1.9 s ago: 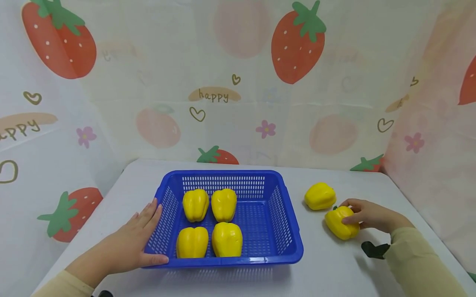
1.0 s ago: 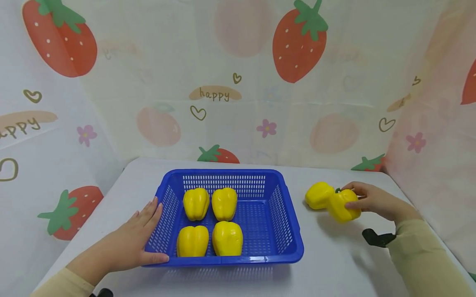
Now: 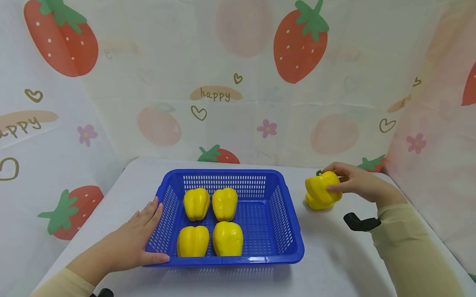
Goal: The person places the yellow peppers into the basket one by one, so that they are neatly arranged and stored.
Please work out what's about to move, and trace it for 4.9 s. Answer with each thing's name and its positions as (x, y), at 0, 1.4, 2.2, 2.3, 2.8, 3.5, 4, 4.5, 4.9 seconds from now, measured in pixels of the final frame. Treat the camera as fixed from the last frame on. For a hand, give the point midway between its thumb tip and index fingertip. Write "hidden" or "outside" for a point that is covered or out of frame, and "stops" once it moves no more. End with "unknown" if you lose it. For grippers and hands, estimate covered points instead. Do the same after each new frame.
yellow bell pepper: (324, 187) (264, 186) (255, 197) (255, 198) (254, 205) stops
right hand: (315, 181) (258, 179) (248, 188) (247, 189) (247, 193) (250, 191) stops

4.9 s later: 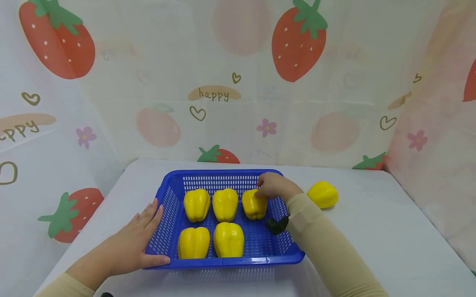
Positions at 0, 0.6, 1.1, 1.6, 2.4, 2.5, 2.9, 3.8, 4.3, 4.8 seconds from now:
right hand: (252, 189) (254, 185) (259, 181) (270, 176) (291, 177) (293, 177) (305, 178) (322, 186) (324, 187) (317, 190)

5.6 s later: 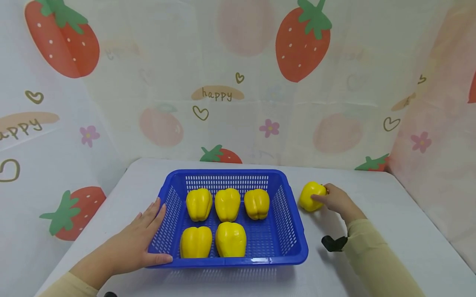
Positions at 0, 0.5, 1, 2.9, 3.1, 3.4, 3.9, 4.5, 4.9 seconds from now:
yellow bell pepper: (313, 196) (312, 199) (310, 200) (306, 199) (309, 195) (311, 190) (310, 181) (295, 181) (279, 193)
right hand: (308, 191) (309, 192) (303, 192) (301, 188) (303, 186) (305, 181) (304, 173) (290, 173) (274, 183)

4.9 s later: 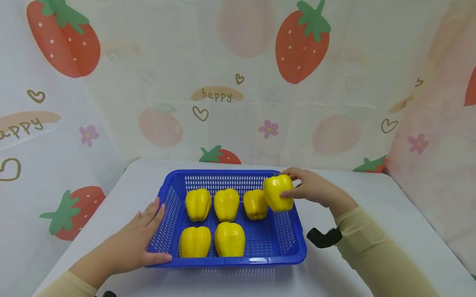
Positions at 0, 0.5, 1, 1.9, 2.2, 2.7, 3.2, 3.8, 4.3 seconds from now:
yellow bell pepper: (278, 193) (267, 204) (257, 216) (262, 232) (262, 235) (263, 235) (262, 238) (260, 239) hidden
right hand: (273, 184) (261, 194) (251, 204) (251, 220) (251, 223) (252, 222) (256, 221) (257, 221) unknown

